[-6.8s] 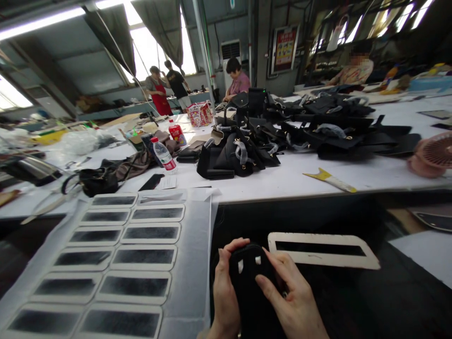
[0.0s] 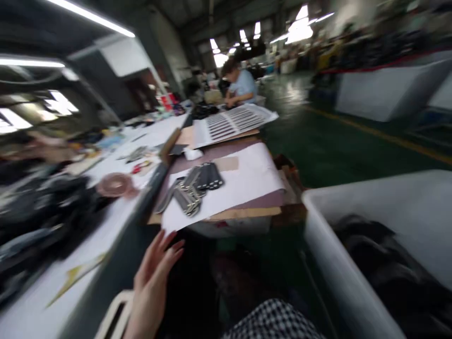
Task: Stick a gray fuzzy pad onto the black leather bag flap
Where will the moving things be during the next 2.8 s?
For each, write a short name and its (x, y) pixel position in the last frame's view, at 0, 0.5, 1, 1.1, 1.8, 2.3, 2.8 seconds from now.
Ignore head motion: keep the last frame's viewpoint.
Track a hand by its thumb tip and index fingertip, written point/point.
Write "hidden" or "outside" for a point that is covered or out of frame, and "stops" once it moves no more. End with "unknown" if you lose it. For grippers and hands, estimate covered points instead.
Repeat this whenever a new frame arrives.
left hand: (162, 257)/(157, 237) outside unknown

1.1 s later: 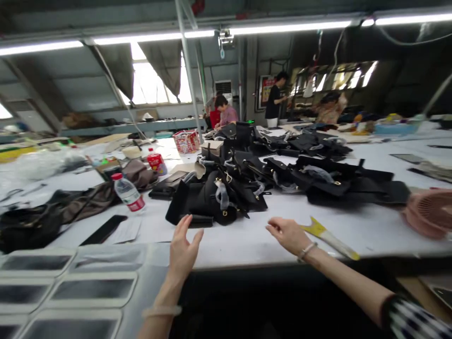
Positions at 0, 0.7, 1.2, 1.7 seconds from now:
black leather handbag with beige lining: (201, 200) (196, 195) (154, 220) (150, 254)
left hand: (200, 228)/(192, 217) (157, 191)/(156, 200) (88, 259)/(97, 259) outside/(170, 336)
right hand: (271, 227)/(272, 229) (227, 214)/(230, 203) (192, 209)/(201, 208) (171, 225)/(181, 229)

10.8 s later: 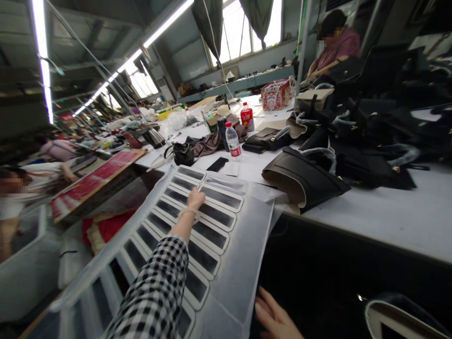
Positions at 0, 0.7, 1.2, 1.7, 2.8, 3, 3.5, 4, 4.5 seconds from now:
black leather handbag with beige lining: (413, 322) (413, 322) (413, 322) (413, 322) outside outside outside outside outside
gray pad with cream border: (222, 198) (215, 192) (216, 194) (193, 156) outside outside outside outside outside
left hand: (205, 190)/(200, 189) (191, 179)/(192, 182) (214, 190)/(218, 194) (193, 158)/(200, 158) outside/(444, 253) outside (420, 338)/outside (389, 331)/(395, 333) (348, 287)/(363, 296)

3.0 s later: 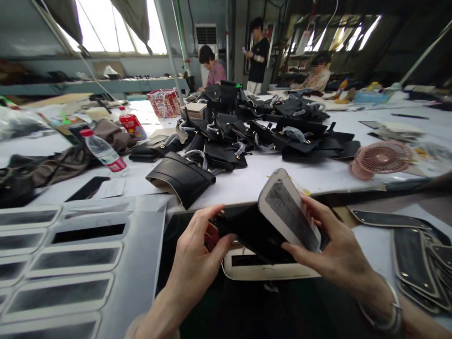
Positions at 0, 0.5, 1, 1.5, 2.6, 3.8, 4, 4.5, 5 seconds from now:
black leather handbag with beige lining: (253, 234) (265, 262) (266, 272) (270, 288) (277, 276) (278, 289) (279, 290) (279, 293) (280, 295)
gray pad with cream border: (290, 212) (281, 235) (276, 241) (267, 265) (281, 258) (282, 264) stops
left hand: (228, 234)/(222, 208) (238, 252)/(237, 252) (230, 259)/(233, 258) (214, 247)/(227, 246) (216, 250)/(232, 245) (224, 259)/(222, 247) (226, 258)/(225, 245) (214, 250)/(228, 250) (217, 255)/(231, 253)
right hand: (286, 237)/(298, 195) (294, 247)/(290, 213) (292, 246)/(276, 228) (285, 270)/(260, 249) (248, 258)/(234, 258) (239, 263)/(230, 259) stops

